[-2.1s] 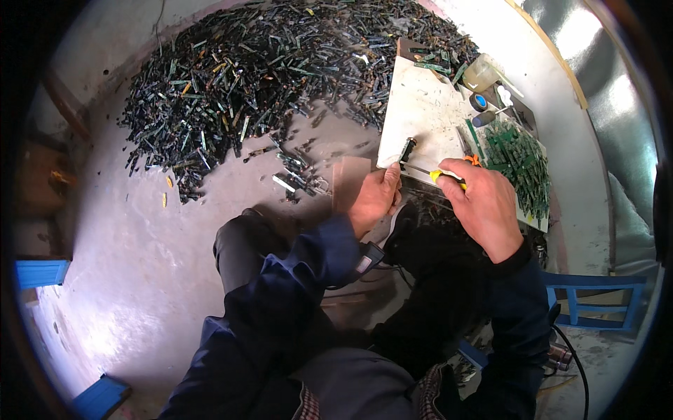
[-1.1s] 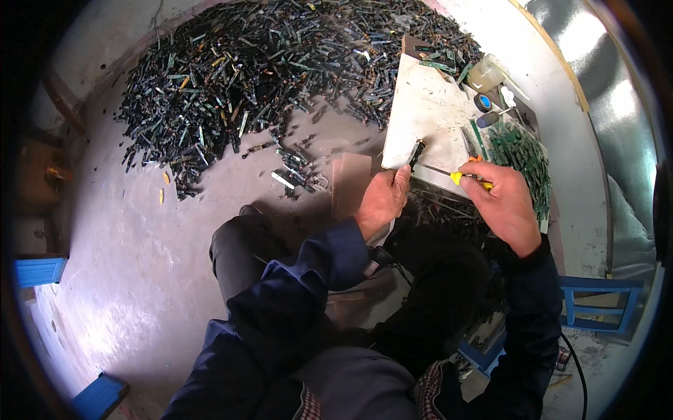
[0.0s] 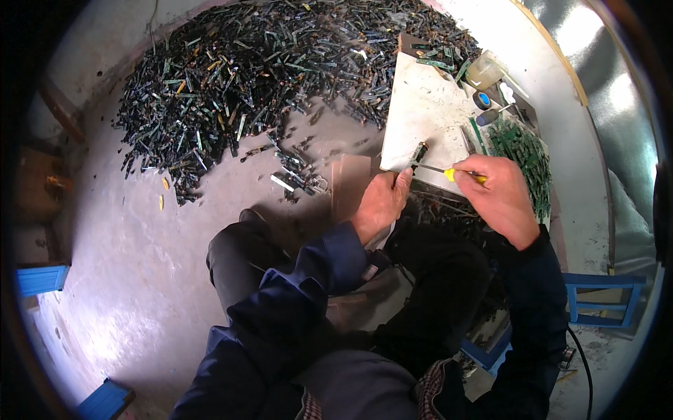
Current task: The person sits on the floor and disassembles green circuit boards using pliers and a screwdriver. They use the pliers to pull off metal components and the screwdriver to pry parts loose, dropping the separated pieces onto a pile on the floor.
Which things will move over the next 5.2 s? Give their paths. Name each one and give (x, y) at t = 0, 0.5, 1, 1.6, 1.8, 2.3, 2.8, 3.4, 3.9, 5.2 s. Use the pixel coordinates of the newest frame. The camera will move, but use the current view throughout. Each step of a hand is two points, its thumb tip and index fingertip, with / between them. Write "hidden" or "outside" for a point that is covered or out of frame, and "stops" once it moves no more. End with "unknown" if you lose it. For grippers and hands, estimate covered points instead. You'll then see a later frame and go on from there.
yellow and black screwdriver: (448, 173) (447, 176) (446, 171) (449, 169) (439, 181) (456, 181) (452, 188) (468, 177) (458, 167) (462, 171)
right hand: (460, 177)/(460, 175) (460, 182)/(461, 179) (458, 175)/(460, 171) (461, 172)/(461, 174) (451, 186)/(457, 187) (467, 185)/(464, 183) (463, 189)/(460, 192) (479, 183)/(477, 176) (467, 173)/(472, 173) (472, 176)/(472, 176)

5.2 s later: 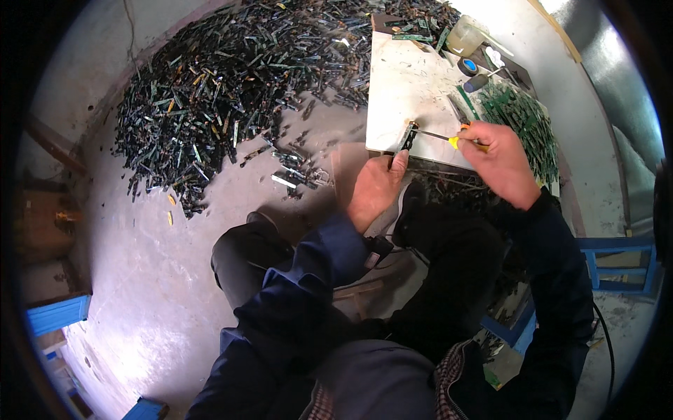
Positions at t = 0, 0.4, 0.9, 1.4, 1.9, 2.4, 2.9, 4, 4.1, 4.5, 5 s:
yellow and black screwdriver: (453, 142) (448, 136) (454, 148) (451, 149) (450, 152) (435, 146) (439, 150) (454, 151) (458, 153) (476, 144) (459, 149)
green circuit board strip: (407, 139) (405, 140) (403, 141) (402, 140) (402, 143) (396, 143) (394, 139) (409, 148) (413, 149) stops
black plastic housing: (411, 138) (409, 139) (408, 141) (406, 140) (406, 143) (400, 143) (398, 139) (413, 148) (417, 150) stops
left hand: (401, 154)/(395, 177) (403, 155)/(391, 169) (405, 158)/(391, 170) (404, 157)/(391, 178) (408, 160)/(395, 181) (407, 159)/(395, 180) (403, 156)/(391, 175) (413, 158)/(407, 189) (415, 160)/(408, 191) (413, 158)/(408, 194) (417, 162)/(407, 198)
right hand: (464, 145)/(465, 146) (459, 137)/(460, 137) (468, 150)/(460, 143) (461, 151)/(457, 152) (463, 161)/(460, 149) (448, 156)/(443, 142) (451, 149)/(445, 147) (467, 152)/(466, 148) (470, 152)/(471, 152) (490, 143)/(496, 147) (471, 148)/(473, 149)

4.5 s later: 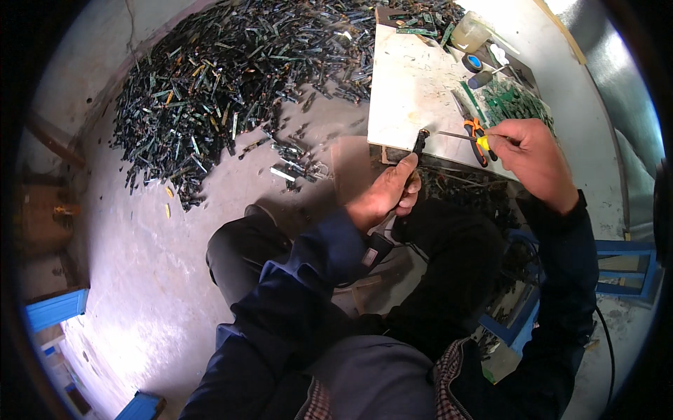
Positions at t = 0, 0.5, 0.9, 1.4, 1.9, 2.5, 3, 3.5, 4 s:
yellow and black screwdriver: (481, 141) (462, 146) (452, 142) (462, 148) (459, 150) (471, 154) (463, 167) (457, 167) (450, 162)
green circuit board strip: (417, 145) (418, 148) (417, 150) (425, 157) (425, 157) (420, 148) stops
black plastic housing: (421, 145) (422, 148) (422, 150) (430, 156) (429, 157) (424, 148) stops
left hand: (415, 153)/(409, 190) (420, 157)/(408, 193) (423, 162)/(408, 198) (430, 174)/(412, 198) (432, 175)/(412, 196) (424, 160)/(407, 183) stops
right hand: (495, 140)/(501, 144) (475, 145)/(476, 146) (464, 141)/(474, 146) (475, 142)/(484, 146) (472, 154)/(476, 152) (481, 154)/(479, 160) (474, 172)/(462, 168) (460, 171)/(456, 153) (457, 171)/(455, 158)

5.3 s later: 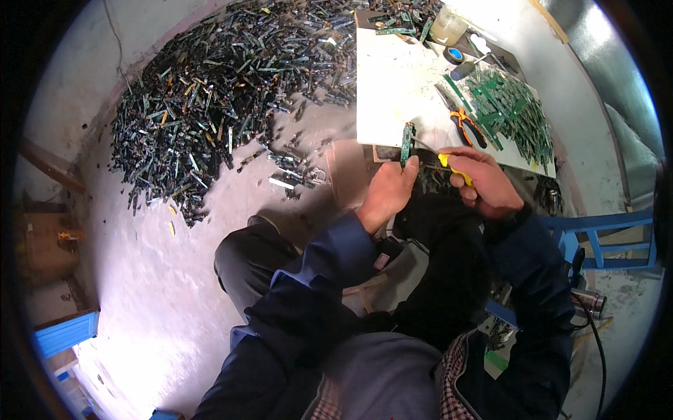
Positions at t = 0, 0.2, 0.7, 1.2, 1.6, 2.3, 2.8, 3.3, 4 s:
yellow and black screwdriver: (443, 159) (438, 168) (440, 169) (441, 163) (446, 154) (449, 148) (426, 149) (447, 151) (444, 153)
left hand: (415, 158)/(402, 185) (418, 155)/(411, 190) (419, 155)/(410, 183) (418, 160)/(407, 186) (419, 157)/(409, 187) (422, 160)/(413, 192) (424, 156)/(419, 183) (429, 158)/(418, 185) (424, 158)/(413, 183)

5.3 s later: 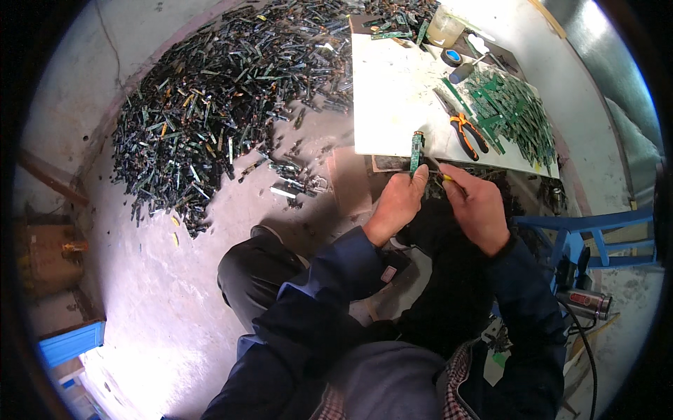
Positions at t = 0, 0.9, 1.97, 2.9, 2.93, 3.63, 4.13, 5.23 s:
yellow and black screwdriver: (445, 175) (424, 105) stops
green circuit board strip: (416, 153) (395, 154) (397, 156) (394, 134) (394, 133) (413, 115) (419, 141) (426, 111)
black plastic housing: (421, 154) (400, 155) (389, 172) (397, 153) (397, 153) (393, 152) (397, 160) (404, 152)
left hand: (424, 166)/(415, 196) (404, 168)/(394, 200) (386, 150)/(387, 186) (400, 155)/(395, 189) (401, 156)/(396, 191) (403, 162)/(399, 201) (404, 178)/(395, 209) (407, 168)/(400, 204)
right hand: (449, 182)/(446, 168) (420, 143)/(403, 123) (410, 159)/(404, 143) (401, 142)/(402, 135) (403, 140)/(403, 134) (407, 128)/(396, 132) (408, 134)/(397, 141) (413, 124)/(405, 131)

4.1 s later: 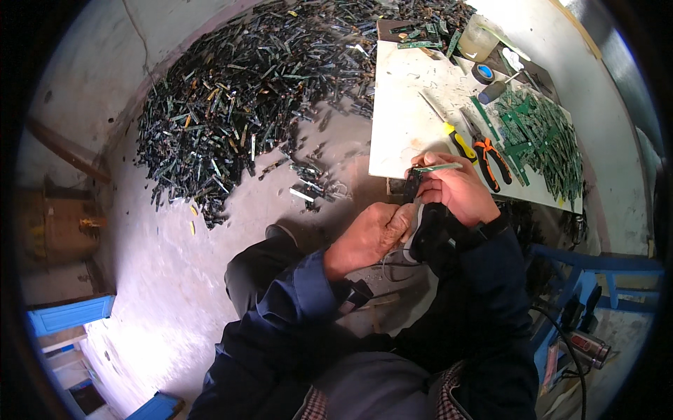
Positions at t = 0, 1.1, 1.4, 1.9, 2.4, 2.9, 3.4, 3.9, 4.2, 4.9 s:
green circuit board strip: (439, 167) (448, 136) (422, 168) (441, 141) (453, 143) (421, 171) (569, 263) (596, 256) (543, 195) (411, 162)
black plastic housing: (411, 188) (418, 182) (404, 187) (411, 180) (413, 184) (431, 173) (546, 259) hidden hidden hidden
left hand: (415, 209)/(403, 238) (418, 200)/(408, 235) (408, 202)/(399, 239) (405, 195)/(398, 235) (404, 203)/(392, 241) (412, 208)/(408, 238) (414, 204)/(402, 243) (400, 209)/(387, 242) (393, 207)/(384, 241) (357, 175)/(377, 218)
right hand: (427, 159)/(415, 164) (432, 149)/(424, 155) (416, 178)/(412, 171) (425, 158)/(419, 157) (450, 152)/(432, 153) (426, 198)/(432, 194) (564, 257)/(559, 253) (591, 246)/(586, 241) (547, 201)/(532, 194) (408, 175)/(405, 166)

